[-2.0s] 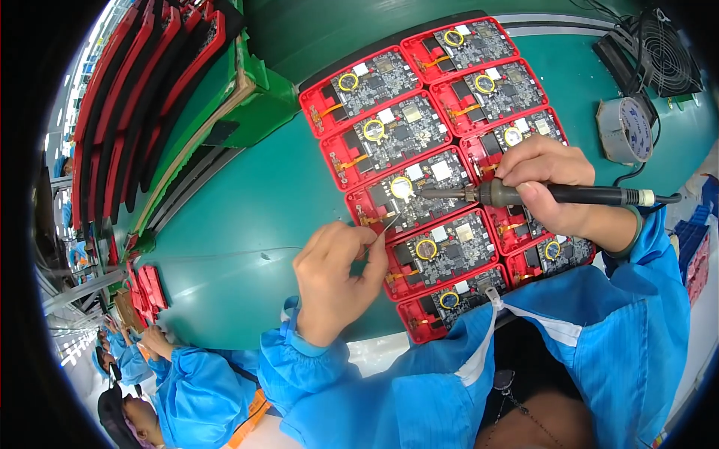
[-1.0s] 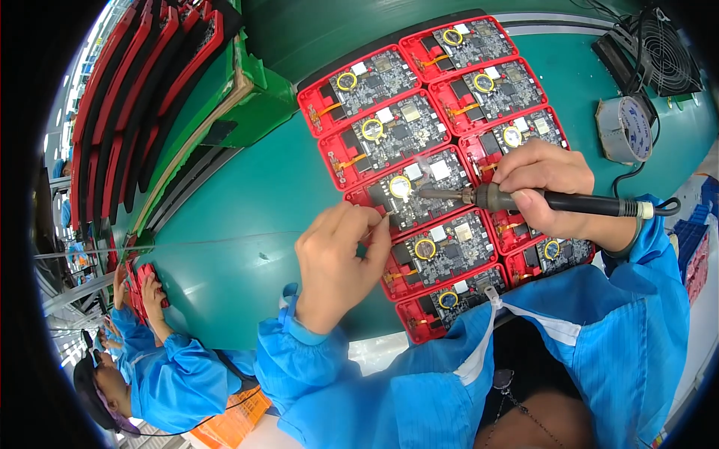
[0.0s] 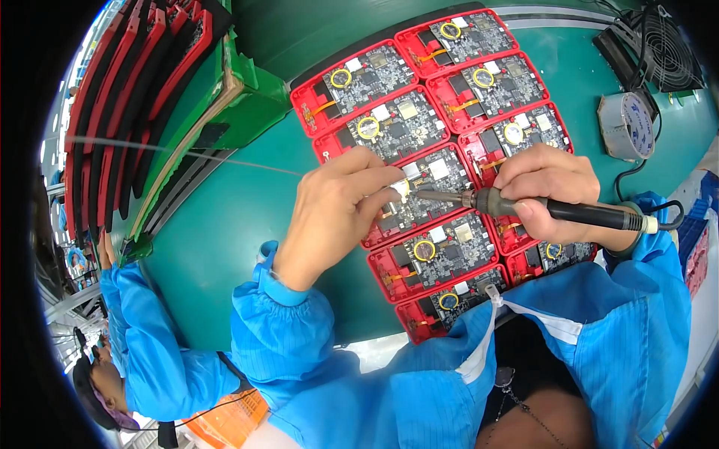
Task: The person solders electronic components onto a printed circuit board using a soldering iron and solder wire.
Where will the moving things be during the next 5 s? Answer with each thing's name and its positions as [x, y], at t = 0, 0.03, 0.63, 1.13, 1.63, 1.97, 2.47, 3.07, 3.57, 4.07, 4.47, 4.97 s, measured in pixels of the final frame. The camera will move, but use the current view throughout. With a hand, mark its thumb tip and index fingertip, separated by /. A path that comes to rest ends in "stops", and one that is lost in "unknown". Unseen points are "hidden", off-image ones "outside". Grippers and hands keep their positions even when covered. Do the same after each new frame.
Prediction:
black-handled soldering iron: [537, 208] [537, 208] [537, 210] [537, 213] [542, 209] [547, 202] [548, 190] [539, 197] [538, 198] [537, 197] [537, 200] [546, 197]
thin silver solder wire: [234, 162] [234, 163] [232, 158] [233, 159] [232, 159] [234, 156] [201, 234] [208, 234] [210, 232] [205, 245] [211, 185] [209, 184]
left hand: [382, 194]/[392, 176] [382, 194]/[393, 177] [381, 189]/[396, 176] [381, 195]/[396, 179] [378, 188]/[394, 178] [381, 191]/[394, 174] [369, 241]/[366, 238] [375, 233]/[372, 230] [376, 231]/[375, 226] [384, 226]/[381, 209] [387, 202]/[393, 176] [385, 198]/[392, 175]
right hand: [517, 208]/[510, 192] [516, 209]/[510, 192] [514, 211]/[510, 195] [519, 218]/[510, 196] [523, 207]/[518, 194] [536, 189]/[530, 187] [519, 183]/[519, 180] [516, 194]/[510, 185] [510, 195]/[510, 186] [517, 195]/[508, 187] [514, 195]/[509, 188] [530, 187]/[523, 183]

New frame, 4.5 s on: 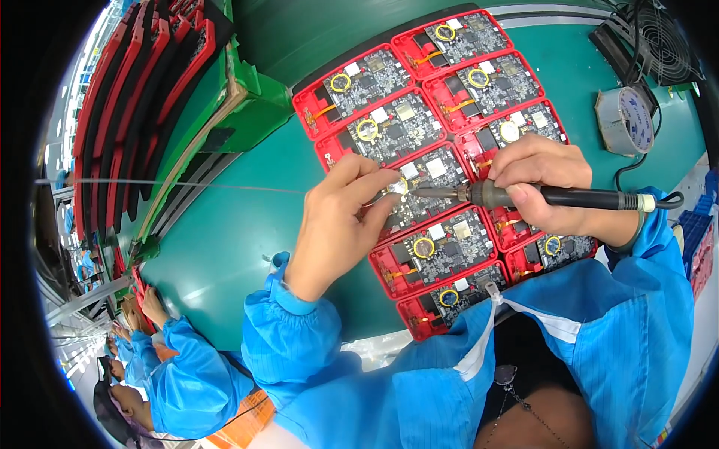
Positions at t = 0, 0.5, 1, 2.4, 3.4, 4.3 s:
black-handled soldering iron: [532, 195] [541, 192] [543, 179] [524, 191] [523, 234] [549, 191]
thin silver solder wire: [219, 186] [216, 185] [236, 161] [207, 226] [225, 203] [211, 218]
left hand: [389, 201]/[394, 176] [386, 198]/[393, 175] [388, 192]/[392, 172] [370, 227]/[369, 224] [381, 216]/[374, 212] [363, 224]/[346, 211]
right hand: [510, 192]/[505, 185] [525, 183]/[519, 179] [527, 167]/[520, 167] [497, 194]/[489, 183] [475, 232]/[476, 212] [500, 195]/[497, 172]

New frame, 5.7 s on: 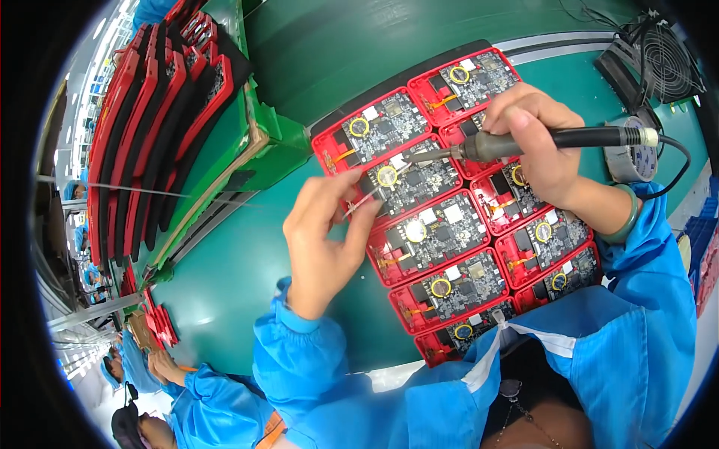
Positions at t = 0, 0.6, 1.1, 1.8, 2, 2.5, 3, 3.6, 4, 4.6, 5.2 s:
black-handled soldering iron: [530, 141] [537, 151] [536, 149] [527, 155] [524, 156] [522, 159] [523, 172] [526, 179] [524, 195] [520, 210] [521, 213]
thin silver solder wire: [230, 202] [223, 158] [220, 163] [205, 231] [206, 210] [206, 219] [206, 218] [206, 218] [208, 205] [212, 179] [211, 175]
left hand: [365, 201]/[356, 179] [384, 186]/[386, 162] [386, 185]/[385, 164] [357, 221]/[351, 222] [365, 228]/[360, 228] [364, 222]/[360, 222] unknown
right hand: [510, 116]/[500, 134] [519, 122]/[513, 145] [513, 123]/[508, 146] [493, 137]/[491, 150] [490, 140]/[490, 153] [485, 144]/[488, 157] [485, 158]/[488, 164] [486, 164]/[491, 170] [486, 182]/[484, 180] [483, 200]/[481, 190] [487, 203]/[485, 195]

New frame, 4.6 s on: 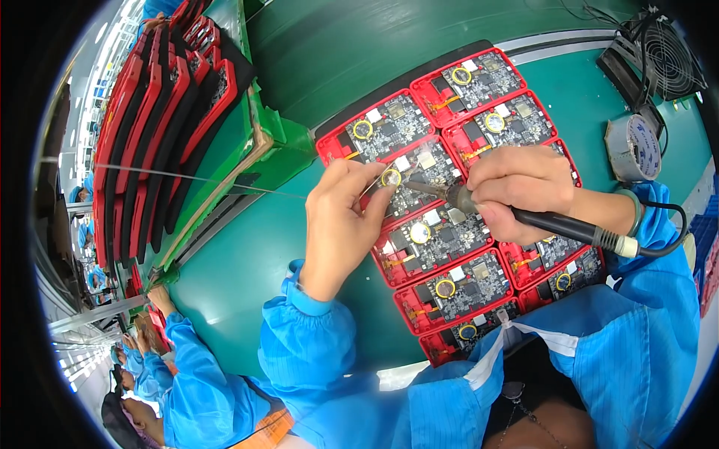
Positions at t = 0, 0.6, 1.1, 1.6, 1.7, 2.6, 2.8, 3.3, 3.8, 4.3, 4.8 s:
black-handled soldering iron: [519, 212] [520, 215] [531, 206] [527, 205] [526, 205] [527, 206] [524, 202] [528, 203] [535, 194] [531, 188] [525, 191]
thin silver solder wire: [219, 183] [218, 179] [214, 178] [219, 162] [219, 165] [218, 165] [220, 162] [219, 165] [219, 165] [211, 204] [237, 190]
left hand: [385, 188]/[381, 168] [386, 187]/[385, 169] [382, 185]/[383, 165] [388, 188]/[387, 167] [388, 189]/[386, 168] [386, 188]/[386, 171] [385, 184]/[385, 168] [391, 188]/[388, 171] [389, 188]/[387, 169] [366, 221]/[365, 215] [373, 213]/[371, 205]
right hand: [483, 202]/[481, 193] [488, 206]/[485, 198] [491, 193]/[494, 185] [483, 193]/[489, 186] [481, 196]/[487, 186] [481, 196]/[487, 188] [478, 191]/[485, 184] [482, 193]/[488, 186] [500, 184]/[494, 176] [495, 179]/[491, 180] [486, 185]/[485, 183]

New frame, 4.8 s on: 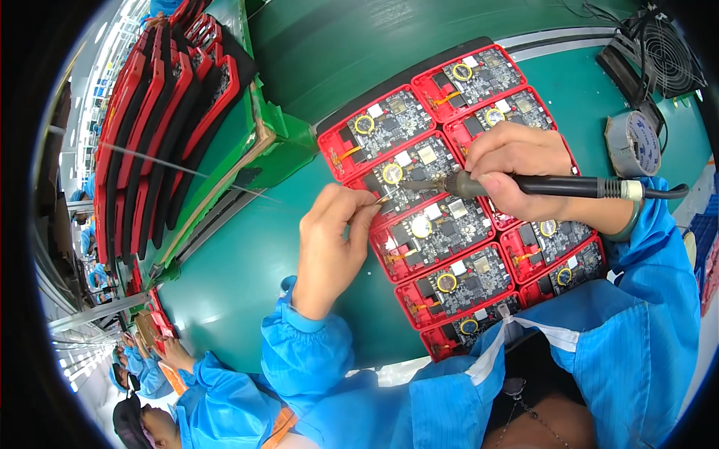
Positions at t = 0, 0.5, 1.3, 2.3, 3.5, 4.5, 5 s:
black-handled soldering iron: [522, 184] [522, 187] [519, 192] [505, 232] [504, 58] [492, 105] [491, 108]
thin silver solder wire: [236, 186] [220, 181] [224, 168] [230, 141] [187, 188] [184, 164] [184, 166]
left hand: [371, 209]/[369, 200] [372, 204]/[370, 193] [373, 200]/[369, 190] [377, 193]/[381, 173] [333, 159]/[328, 151] [350, 157]/[345, 154] [352, 155]/[346, 152]
right hand: [483, 179]/[482, 177] [482, 181]/[481, 176] [480, 185]/[476, 180] [467, 232]/[477, 219] [446, 31]/[444, 55] [447, 93]/[449, 104] [444, 97]/[447, 106]

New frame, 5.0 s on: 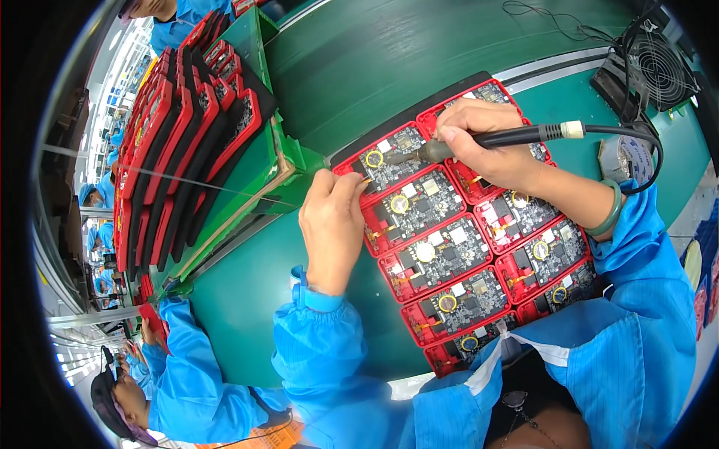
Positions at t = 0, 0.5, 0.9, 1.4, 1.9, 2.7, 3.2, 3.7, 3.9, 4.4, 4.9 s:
black-handled soldering iron: [483, 140] [482, 158] [470, 186] [493, 145] [478, 154] [474, 169] [466, 192] [472, 191] [464, 215] [487, 167] [480, 168]
thin silver solder wire: [208, 186] [219, 164] [224, 159] [215, 160] [215, 158] [220, 136] [214, 162] [239, 148] [253, 179] [215, 222] [246, 168]
left hand: [362, 184]/[356, 181] [368, 174]/[365, 171] [365, 173]/[366, 166] [359, 179]/[353, 159] [360, 175]/[356, 155] [368, 170]/[366, 150] [357, 173]/[349, 149] [393, 200]/[388, 167] [414, 218]/[412, 198] [360, 216]/[359, 206] [364, 198]/[363, 187]
right hand: [441, 132]/[445, 140] [436, 149]/[441, 153] [426, 174]/[430, 171] [443, 136]/[448, 140] [438, 145]/[446, 151] [429, 163]/[432, 162] [419, 180]/[423, 174] [439, 195]/[434, 183] [440, 213]/[438, 202] [446, 164]/[449, 158] [441, 168]/[445, 160]

